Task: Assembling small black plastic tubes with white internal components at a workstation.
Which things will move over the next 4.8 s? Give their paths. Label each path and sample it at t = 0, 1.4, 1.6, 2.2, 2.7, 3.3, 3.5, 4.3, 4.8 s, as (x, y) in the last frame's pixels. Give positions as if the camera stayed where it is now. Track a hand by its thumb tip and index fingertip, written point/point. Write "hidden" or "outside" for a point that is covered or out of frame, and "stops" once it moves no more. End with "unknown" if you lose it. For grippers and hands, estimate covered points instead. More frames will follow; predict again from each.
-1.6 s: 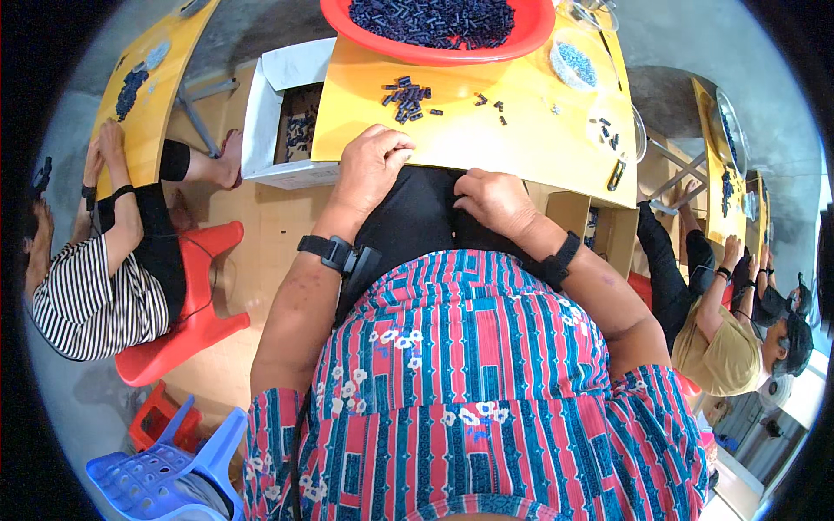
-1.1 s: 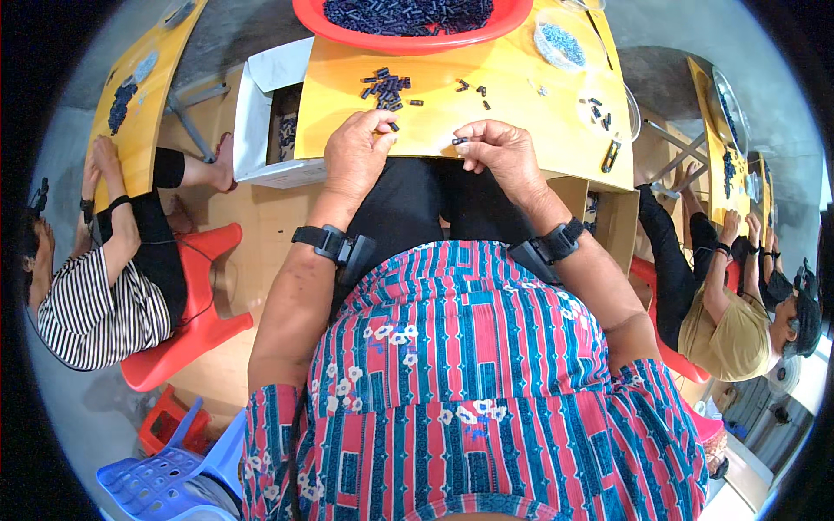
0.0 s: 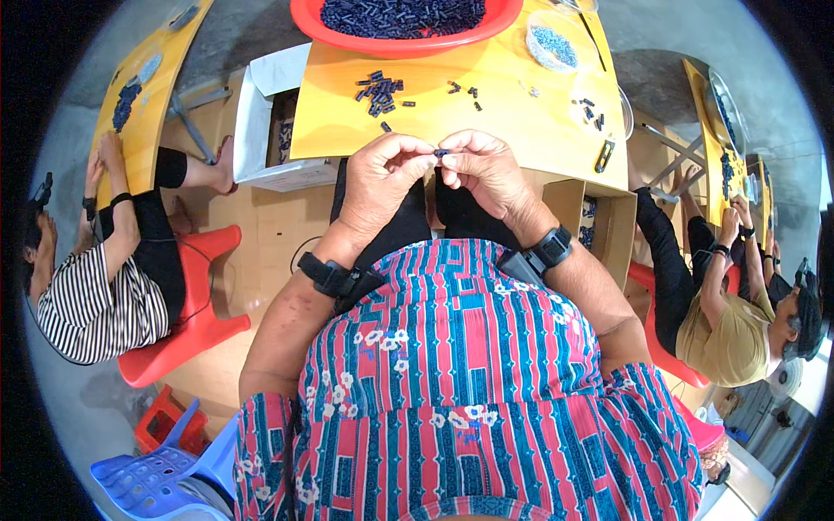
small black plastic tube: (440, 152) (433, 164) (434, 167) (428, 194) (424, 192) (424, 189) (425, 190) (425, 183) (426, 168)
left hand: (430, 162)/(428, 155) (427, 171)/(429, 173) (430, 176)/(430, 176) (422, 201)/(423, 194) (420, 199)/(421, 191) (420, 196)/(420, 188) (420, 197)/(419, 189) (420, 191)/(419, 185) (423, 178)/(423, 173)
right hand: (448, 155)/(444, 146) (438, 167)/(430, 158) (440, 170)/(430, 162) (532, 114)/(532, 111) (532, 108)/(529, 103) (530, 104)/(530, 103) (528, 104)/(527, 103) (520, 116)/(520, 113) (443, 155)/(439, 154)

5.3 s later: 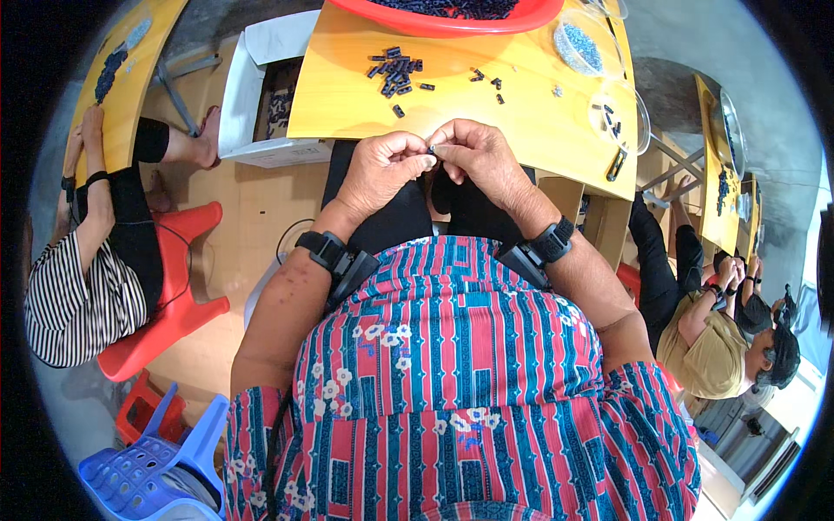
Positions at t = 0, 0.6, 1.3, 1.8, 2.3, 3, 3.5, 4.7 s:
small black plastic tube: (431, 151) (436, 123) hidden hidden (441, 130) (448, 137) (446, 128) (452, 134)
tiny white component: (433, 147) (436, 119) hidden hidden (464, 132) (473, 124) (479, 117) hidden
left hand: (429, 162)/(427, 159) (438, 130)/(436, 132) (440, 126)/(436, 124) (434, 133)/(433, 131) (440, 138)/(437, 134) (444, 144)/(442, 136) (443, 136)/(438, 131) (452, 148)/(441, 139)
right hand: (436, 147)/(431, 150) (442, 121)/(437, 122) (447, 113)/(446, 116) (446, 133)/(447, 125) (479, 131)/(481, 126) (499, 119)/(498, 116) (480, 124)/(484, 115) (460, 129)/(463, 120)

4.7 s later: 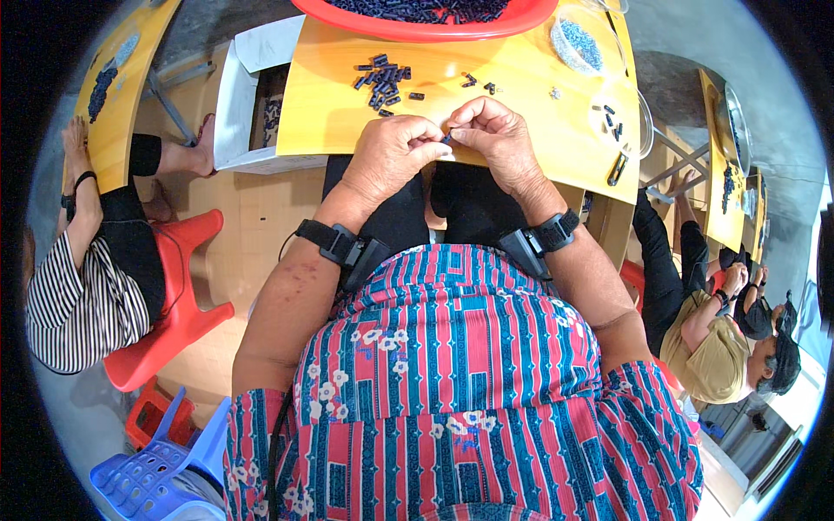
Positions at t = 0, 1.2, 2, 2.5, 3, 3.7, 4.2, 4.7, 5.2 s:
small black plastic tube: (446, 138) (443, 134) (443, 131) (441, 129) (443, 122) (443, 132) (446, 140) (449, 149) (453, 158)
left hand: (446, 152)/(435, 143) (440, 141)/(434, 141) (440, 141)/(436, 139) (438, 139)/(431, 138) (437, 130)/(435, 133) (440, 137)/(436, 133) (443, 147)/(439, 140) (443, 162)/(442, 152) (443, 162)/(441, 152)
right hand: (454, 133)/(457, 124) (455, 131)/(450, 126) (450, 126)/(444, 113) (447, 122)/(442, 116) (455, 117)/(442, 110) (446, 122)/(442, 123) (446, 137)/(453, 138) (444, 161)/(460, 160) (467, 155)/(464, 157)

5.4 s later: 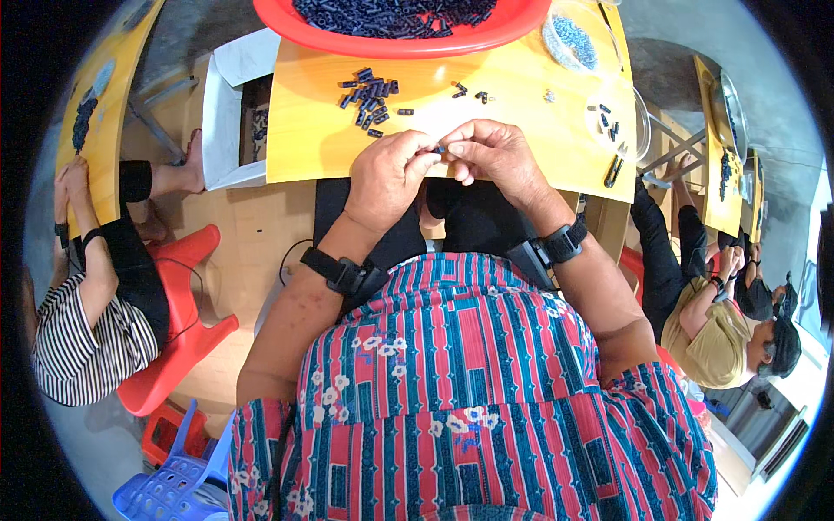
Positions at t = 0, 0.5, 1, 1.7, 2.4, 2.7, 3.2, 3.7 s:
right hand: (452, 144)/(446, 147) (436, 146)/(438, 145) (432, 162)/(445, 163) (444, 146)/(445, 151) (434, 152)/(444, 153) (432, 163)/(447, 164) (435, 156)/(423, 143) (443, 150)/(442, 142)

